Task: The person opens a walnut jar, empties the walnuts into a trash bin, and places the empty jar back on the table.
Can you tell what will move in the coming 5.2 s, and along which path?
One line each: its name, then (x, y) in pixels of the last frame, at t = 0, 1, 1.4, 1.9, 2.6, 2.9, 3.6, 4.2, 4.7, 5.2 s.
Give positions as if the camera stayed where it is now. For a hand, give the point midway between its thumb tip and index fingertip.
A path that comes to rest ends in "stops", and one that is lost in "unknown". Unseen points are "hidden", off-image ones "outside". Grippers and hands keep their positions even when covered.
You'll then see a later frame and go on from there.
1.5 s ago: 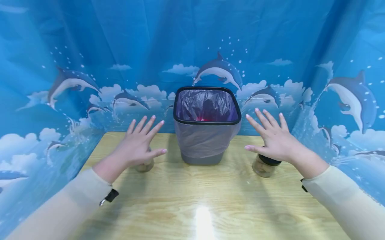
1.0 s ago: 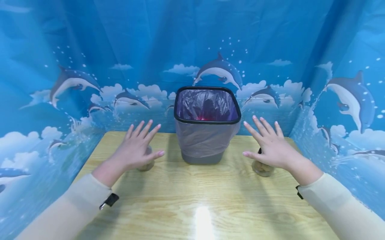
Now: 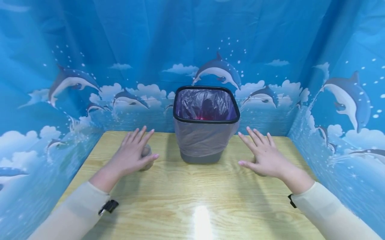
small clear plastic walnut jar: (145, 161) (145, 161) (145, 161) (145, 161) (145, 161) (145, 161) (146, 159) (151, 164) (159, 167) (168, 169)
clear plastic jar lid: (144, 151) (144, 151) (144, 151) (144, 151) (144, 151) (144, 151) (144, 152) (149, 157) (156, 160) (164, 162)
left hand: (154, 142) (143, 143) (141, 144) (140, 145) (143, 147) (144, 148) (145, 151) (151, 155) (159, 158) (167, 160)
right hand: (239, 147) (235, 156) (232, 158) (227, 161) unknown

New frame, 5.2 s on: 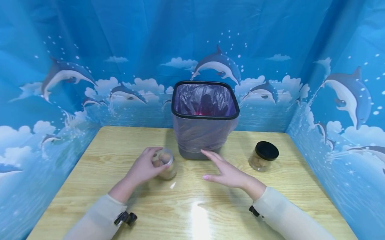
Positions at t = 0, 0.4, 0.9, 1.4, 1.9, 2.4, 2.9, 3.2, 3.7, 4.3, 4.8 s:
small clear plastic walnut jar: (166, 166) (167, 166) (173, 166) (180, 165) (186, 165) (191, 165) (194, 167) (197, 167) (199, 167) stops
clear plastic jar lid: (162, 158) (163, 158) (166, 158) (171, 159) (175, 159) (179, 161) (181, 162) (183, 162) (186, 164) stops
left hand: (165, 156) (166, 156) (169, 156) (173, 157) (177, 157) (180, 159) (183, 160) (185, 160) (189, 164) (192, 167) (191, 166)
right hand: (202, 163) (196, 164) (191, 163) (188, 163) (188, 164) (190, 165) (193, 167) (195, 167) (198, 168) stops

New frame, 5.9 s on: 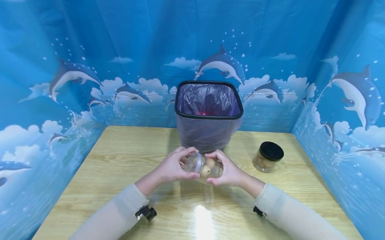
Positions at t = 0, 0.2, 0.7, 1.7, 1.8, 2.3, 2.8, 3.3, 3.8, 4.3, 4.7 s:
left hand: (198, 163) (198, 162) (197, 161) (196, 161) (197, 161) (198, 155) (199, 160) (198, 164) stops

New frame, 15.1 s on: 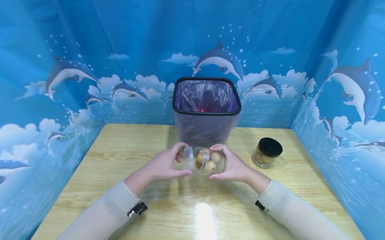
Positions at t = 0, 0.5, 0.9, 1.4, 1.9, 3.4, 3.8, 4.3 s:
small clear plastic walnut jar: (211, 162) (210, 161) (212, 160) (213, 159) (214, 160) (216, 157) stops
clear plastic jar lid: (188, 160) (181, 160) (176, 162) (172, 165) (169, 170) (164, 176) stops
left hand: (189, 159) (182, 160) (178, 162) (175, 165) (170, 169) (163, 173) (162, 175) (161, 177)
right hand: (211, 164) (212, 163) (214, 162) (216, 162) (217, 162) (219, 160) stops

